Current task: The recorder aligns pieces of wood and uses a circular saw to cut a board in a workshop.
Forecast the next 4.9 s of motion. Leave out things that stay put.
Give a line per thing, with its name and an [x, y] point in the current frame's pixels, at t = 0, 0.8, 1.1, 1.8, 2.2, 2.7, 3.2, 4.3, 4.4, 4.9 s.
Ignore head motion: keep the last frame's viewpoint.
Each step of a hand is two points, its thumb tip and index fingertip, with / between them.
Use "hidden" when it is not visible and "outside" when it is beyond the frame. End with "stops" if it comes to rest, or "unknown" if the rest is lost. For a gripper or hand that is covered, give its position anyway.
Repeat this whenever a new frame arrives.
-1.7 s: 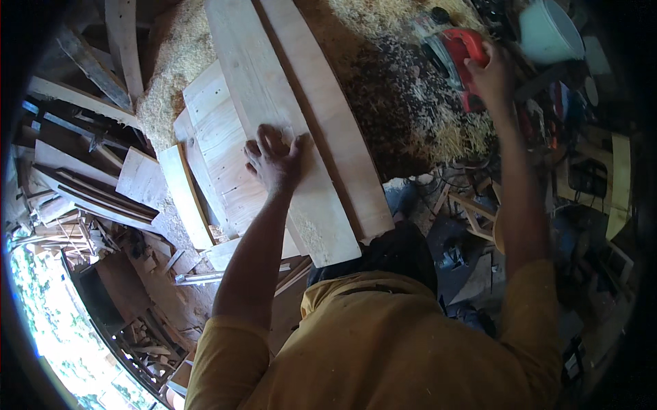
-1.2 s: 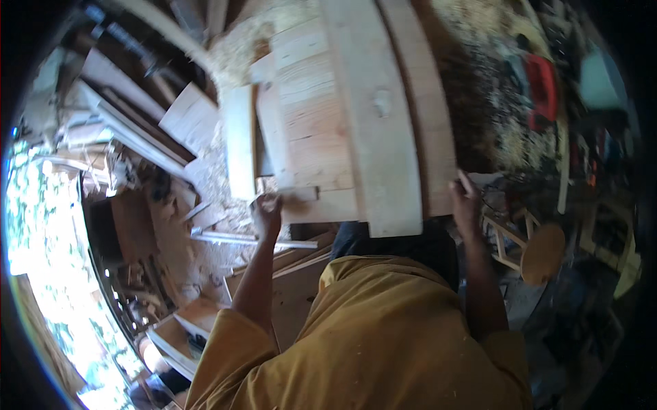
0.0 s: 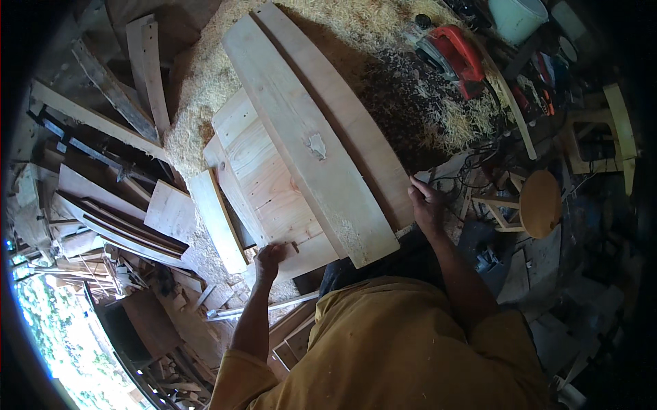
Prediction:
grey circular saw: [487, 260] [487, 260] [487, 260] [487, 260] [487, 260] [490, 262] [485, 288] [433, 257] [421, 255] [412, 248]
left hand: [278, 247]/[279, 249] [277, 248]/[278, 249] [255, 218]/[252, 221] [292, 127]/[275, 120] [269, 147]/[266, 120] [304, 138]/[293, 124] [299, 131]/[282, 123] [309, 112]/[283, 97] stops
right hand: [411, 188]/[412, 178] [408, 188]/[407, 180] [400, 189]/[404, 176] [448, 256]/[452, 254] [472, 260]/[475, 260] [475, 261]/[478, 257] [478, 292]/[485, 281] [437, 299]/[450, 281] [422, 298]/[434, 280] [412, 293]/[421, 279]

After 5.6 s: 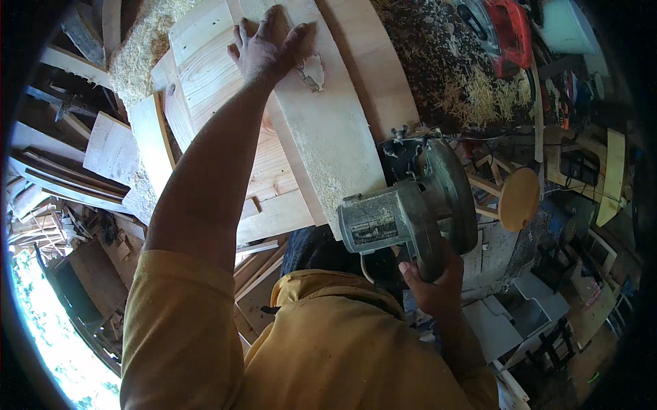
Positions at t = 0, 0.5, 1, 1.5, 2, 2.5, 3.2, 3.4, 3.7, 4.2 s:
grey circular saw: [413, 207] [410, 193] [406, 179] [402, 159] [397, 141] [393, 116] [389, 103] [384, 93] [380, 76] [366, 46]
right hand: [406, 264]/[417, 247] [403, 252]/[417, 236] [400, 237]/[411, 220] [398, 218]/[410, 197] [393, 200]/[404, 181] [387, 175]/[400, 149] [384, 165]/[398, 144] [379, 153]/[393, 134] [373, 133]/[387, 114] [363, 94]/[376, 76]

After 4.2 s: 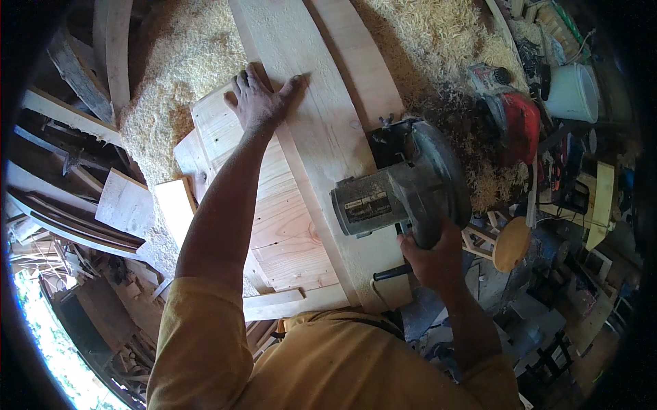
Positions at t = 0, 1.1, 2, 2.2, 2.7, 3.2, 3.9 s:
grey circular saw: [407, 184] [393, 138] [374, 99] [369, 91] [362, 73] [351, 56] [342, 35]
left hand: [296, 81]/[246, 67] [294, 81]/[248, 68] [286, 78]/[248, 69] [285, 78]/[247, 69] [284, 78]/[248, 70] [282, 82]/[248, 69] [279, 82]/[247, 71]
right hand: [404, 239]/[413, 218] [389, 184]/[396, 165] [373, 136]/[380, 122] [368, 124]/[377, 117] [365, 99]/[374, 101] [356, 76]/[365, 85] [336, 45]/[349, 55]

